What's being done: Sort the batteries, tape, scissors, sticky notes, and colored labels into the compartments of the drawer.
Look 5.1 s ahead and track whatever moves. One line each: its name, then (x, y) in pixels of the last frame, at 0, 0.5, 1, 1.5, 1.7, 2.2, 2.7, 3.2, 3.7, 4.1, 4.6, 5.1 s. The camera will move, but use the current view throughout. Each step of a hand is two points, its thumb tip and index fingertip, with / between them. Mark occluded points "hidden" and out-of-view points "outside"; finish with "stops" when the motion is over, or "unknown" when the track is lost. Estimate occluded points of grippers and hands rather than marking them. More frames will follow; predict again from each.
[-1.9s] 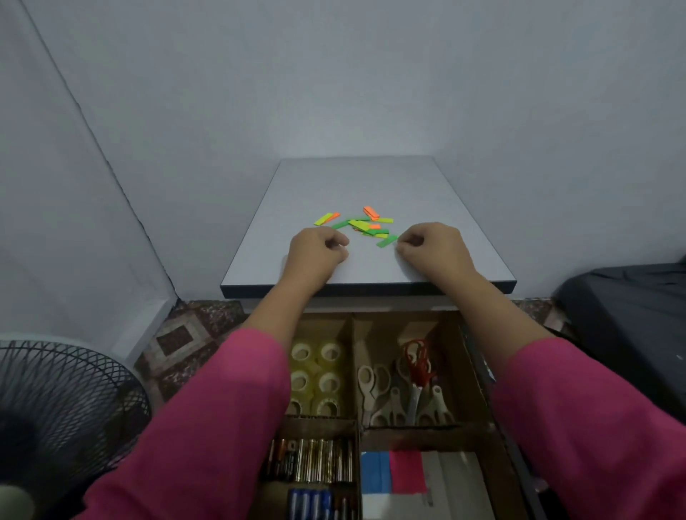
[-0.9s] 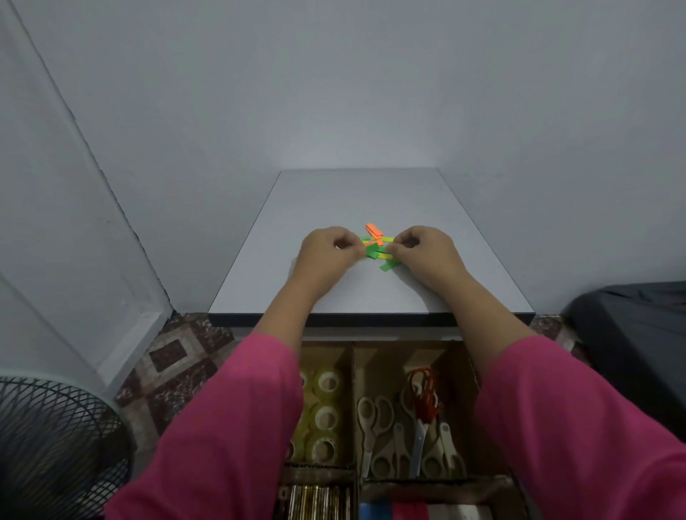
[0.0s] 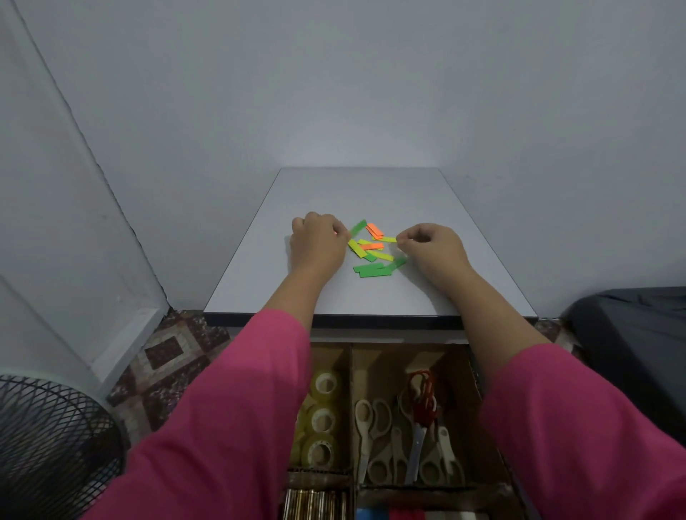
green label strips: (372, 271) (372, 271) (372, 271) (372, 271) (372, 271) (375, 268) (370, 267) (376, 272) (382, 281) (383, 295) (382, 310) (377, 306)
green label strips: (397, 263) (384, 268) (381, 265) (381, 267) (381, 266) (385, 269) (389, 272) (394, 275) (399, 279) (398, 281) (399, 282) (405, 309)
left hand: (339, 230)/(344, 236) (352, 253)/(361, 254) (348, 248)/(363, 250) (341, 243)/(349, 238) (341, 241)/(344, 236) (373, 264)/(370, 260) (374, 266)/(370, 254) (371, 269)/(370, 256) (377, 271)/(374, 270) (376, 292)/(375, 282) (369, 317)/(369, 303) (367, 299)/(364, 304)
right hand: (401, 240)/(396, 241) (373, 250)/(374, 250) (376, 247)/(368, 247) (379, 250)/(375, 256) (382, 251)/(380, 258) (380, 253)/(382, 256) (398, 266)/(395, 257) (404, 275)/(402, 267) (406, 280)/(405, 272) (407, 281)/(405, 272) (407, 281)/(404, 272) (414, 306)/(411, 303)

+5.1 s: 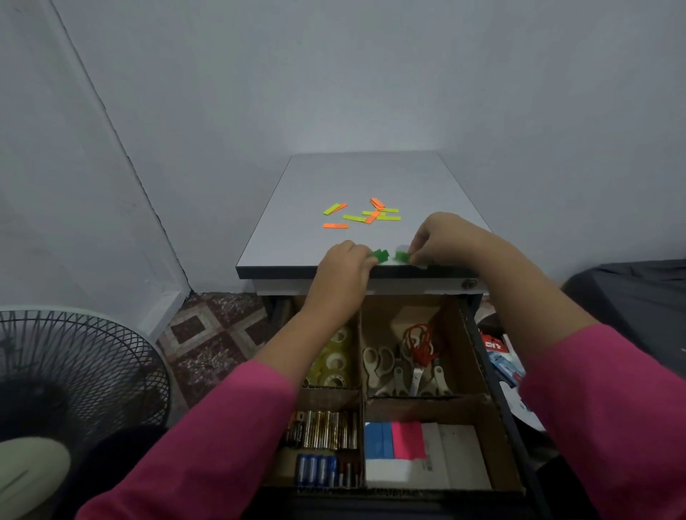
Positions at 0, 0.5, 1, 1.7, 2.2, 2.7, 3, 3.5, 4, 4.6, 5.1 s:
green label strips: (379, 255) (389, 359) (398, 368) (467, 473) (460, 468) (449, 450) (449, 453) (434, 443) (428, 446) stops
green label strips: (402, 256) (453, 427) (455, 455) (461, 463) stops
left hand: (371, 250)/(369, 257) (383, 359)/(386, 368) (394, 367)/(396, 378) (458, 451)/(466, 452) (442, 437)/(448, 436) (408, 439)/(414, 442) (402, 437)/(426, 441) (403, 438)/(428, 438) (404, 436)/(430, 433) (405, 436)/(432, 430) (402, 433)/(430, 426)
right hand: (411, 259)/(409, 257) (461, 432)/(457, 434) (466, 448)/(467, 444) (490, 402)/(479, 406) (478, 427)/(469, 437) (459, 447)/(456, 445) (456, 449)/(457, 447) (435, 439)/(439, 438) (438, 454)/(424, 429) (437, 447)/(431, 428) (461, 437)/(454, 441)

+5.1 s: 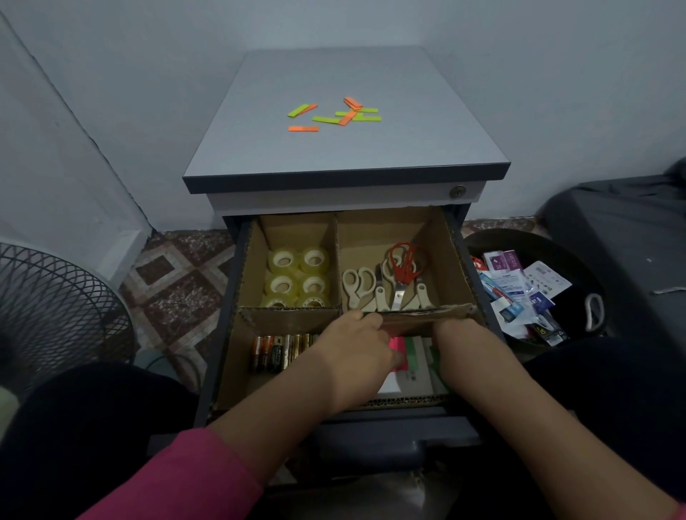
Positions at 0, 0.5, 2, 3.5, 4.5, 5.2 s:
green label strips: (434, 365) (434, 365) (434, 365) (439, 374) (354, 380) (353, 386)
left hand: (386, 346)/(413, 338) (384, 347)/(410, 340) (392, 352)/(422, 343) (354, 310)/(371, 305) (342, 284)/(353, 281) (343, 287)/(354, 283)
right hand: (445, 346)/(437, 350) (451, 351)/(444, 350) (426, 345)/(412, 334) (445, 344)/(435, 342) (366, 366)/(358, 362) (452, 337)/(446, 342)

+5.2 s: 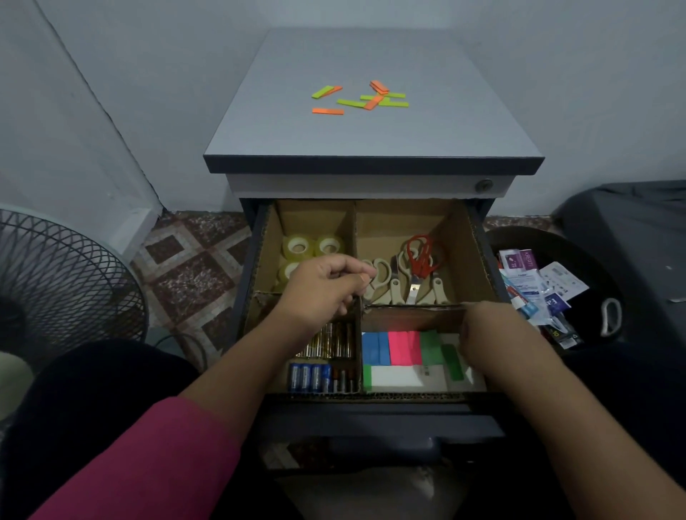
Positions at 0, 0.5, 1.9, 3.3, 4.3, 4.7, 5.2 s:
left hand: (362, 277)/(374, 273) (362, 278)/(375, 276) (366, 280)/(379, 278) (365, 282)/(378, 279) (412, 340)/(425, 336) (423, 349)/(423, 340) (420, 351)/(419, 341)
right hand: (469, 334)/(462, 339) (463, 337)/(456, 344) (386, 372)/(372, 361) (448, 329)/(441, 344) (443, 345)/(426, 335) (431, 354)/(413, 330) (429, 353)/(411, 329)

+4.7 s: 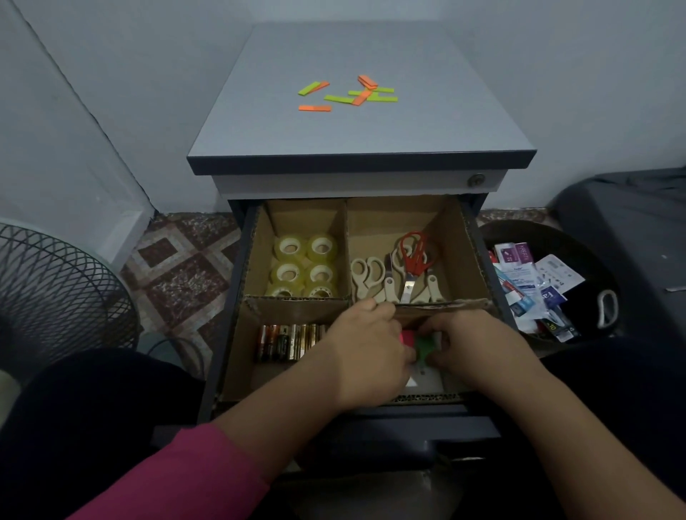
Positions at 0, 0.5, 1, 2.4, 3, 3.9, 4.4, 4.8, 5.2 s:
left hand: (417, 350)/(417, 339) (415, 351)/(413, 341) (407, 347)/(425, 335) (405, 346)/(422, 339) (397, 346)/(407, 336) (398, 351)/(411, 346) (400, 337)/(428, 333) (345, 266)/(369, 267) (346, 266)/(370, 267)
right hand: (426, 354)/(408, 330) (424, 353)/(406, 329) (442, 338)/(431, 333) (440, 339)/(415, 321) (439, 349)/(422, 330) (421, 362)/(417, 329) (428, 352)/(419, 326) (396, 361)/(389, 349) (383, 376)/(368, 361)

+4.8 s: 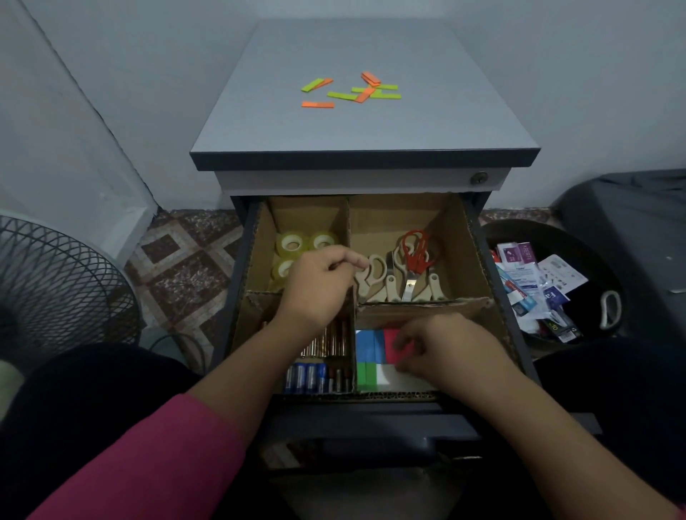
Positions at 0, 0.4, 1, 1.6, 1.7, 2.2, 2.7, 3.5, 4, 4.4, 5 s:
yellow label strip: (312, 85) (312, 85) (312, 85) (312, 85) (312, 85) (312, 85) (317, 84) (326, 83) (316, 79) stops
orange label strip: (325, 83) (325, 83) (325, 83) (325, 83) (325, 83) (325, 83) (325, 83) (325, 83) (325, 83) (336, 85) (334, 71)
orange label strips: (371, 78) (371, 78) (371, 78) (371, 78) (371, 78) (371, 78) (371, 78) (369, 77) (363, 74) (363, 76) (360, 62)
left hand: (347, 263)/(370, 264) (348, 262)/(371, 264) (350, 262)/(372, 264) (363, 183)/(373, 161) (346, 142)/(355, 124) (314, 105)/(317, 95) (330, 87)/(335, 85) (316, 78)/(314, 87) (305, 83)/(315, 75) (325, 78)/(321, 86) (316, 73)/(323, 61)
right hand: (397, 359)/(390, 346) (383, 373)/(369, 358) (380, 359)/(369, 350) (384, 190)/(379, 186) (382, 154)/(377, 154) (375, 106)/(371, 111) (390, 84)/(388, 91) (382, 67)/(387, 77) (364, 73)/(372, 81) (361, 69)/(373, 59) (364, 61)/(368, 29)

